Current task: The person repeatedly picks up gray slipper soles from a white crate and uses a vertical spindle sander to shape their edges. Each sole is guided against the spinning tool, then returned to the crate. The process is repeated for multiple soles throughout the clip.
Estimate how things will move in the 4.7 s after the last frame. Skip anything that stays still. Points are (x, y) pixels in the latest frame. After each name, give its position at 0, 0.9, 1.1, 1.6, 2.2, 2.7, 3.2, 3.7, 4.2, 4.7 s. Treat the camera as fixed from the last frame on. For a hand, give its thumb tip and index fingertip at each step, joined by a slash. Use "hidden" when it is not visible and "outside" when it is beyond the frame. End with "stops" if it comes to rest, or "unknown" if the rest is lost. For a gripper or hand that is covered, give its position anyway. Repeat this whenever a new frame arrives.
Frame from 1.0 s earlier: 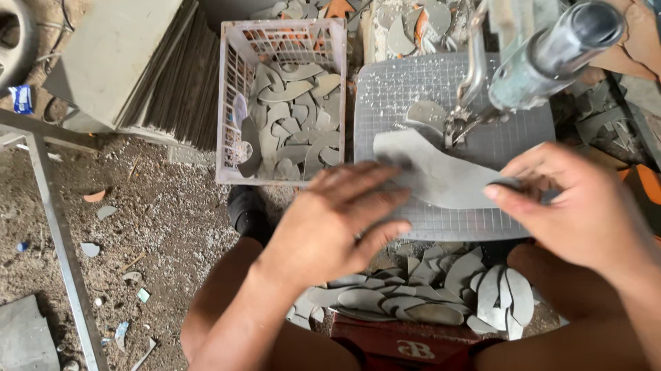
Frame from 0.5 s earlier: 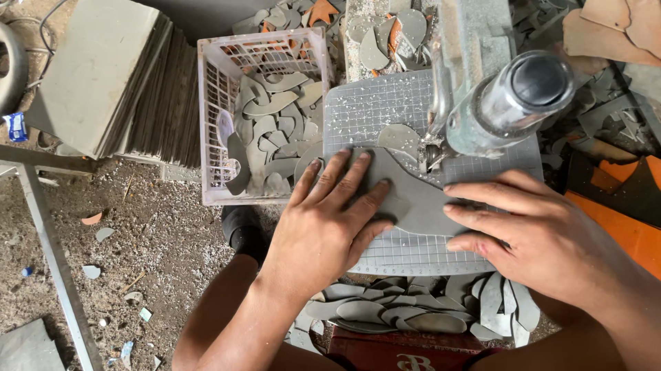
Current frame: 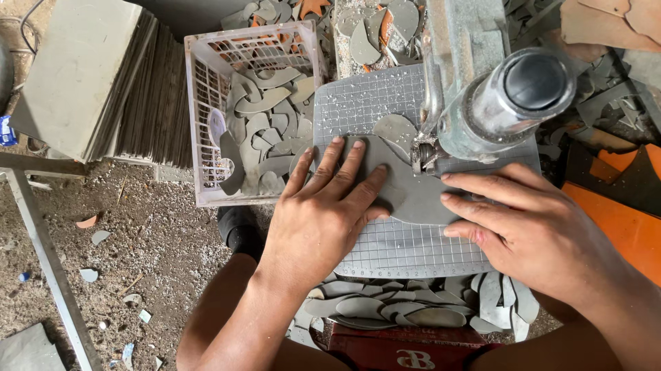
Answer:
gray curved slipper piece: (408, 191) (416, 185) (419, 184) (425, 182) (433, 179) (412, 187) (409, 187) (414, 188) (415, 183) (417, 175)
left hand: (385, 216)/(380, 170) (407, 211)/(388, 170) (409, 212)/(388, 171) (423, 208)/(397, 173) (438, 199)/(407, 168) (379, 237)/(379, 195) (378, 225)/(377, 198) (399, 237)/(390, 212) (411, 231)/(403, 218) (432, 235)/(417, 215)
right hand: (469, 227)/(451, 202) (485, 196)/(474, 173) (487, 189)/(475, 165) (485, 165)/(483, 156) (489, 129)/(496, 108) (449, 221)/(461, 194) (442, 226)/(456, 193) (453, 210)/(461, 185) (460, 195)/(462, 178) (468, 176)/(461, 163)

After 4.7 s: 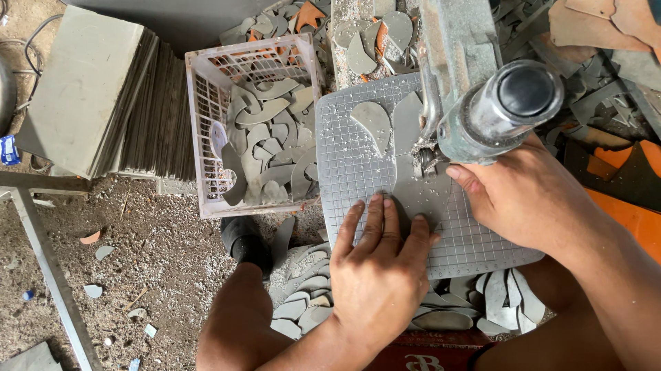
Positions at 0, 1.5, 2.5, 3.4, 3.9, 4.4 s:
gray curved slipper piece: (415, 180) (409, 162) (401, 147) (396, 139) (390, 135) (386, 133)
left hand: (432, 238)/(416, 219) (390, 200)/(392, 174) (389, 203)/(388, 173) (383, 202)/(385, 168) (379, 202)/(381, 166) (378, 200)/(380, 164)
right hand: (465, 179)/(457, 167) (408, 233)/(440, 217) (443, 209)/(459, 156) (461, 181)/(464, 163) (463, 167)/(466, 162) (458, 157)/(454, 152)

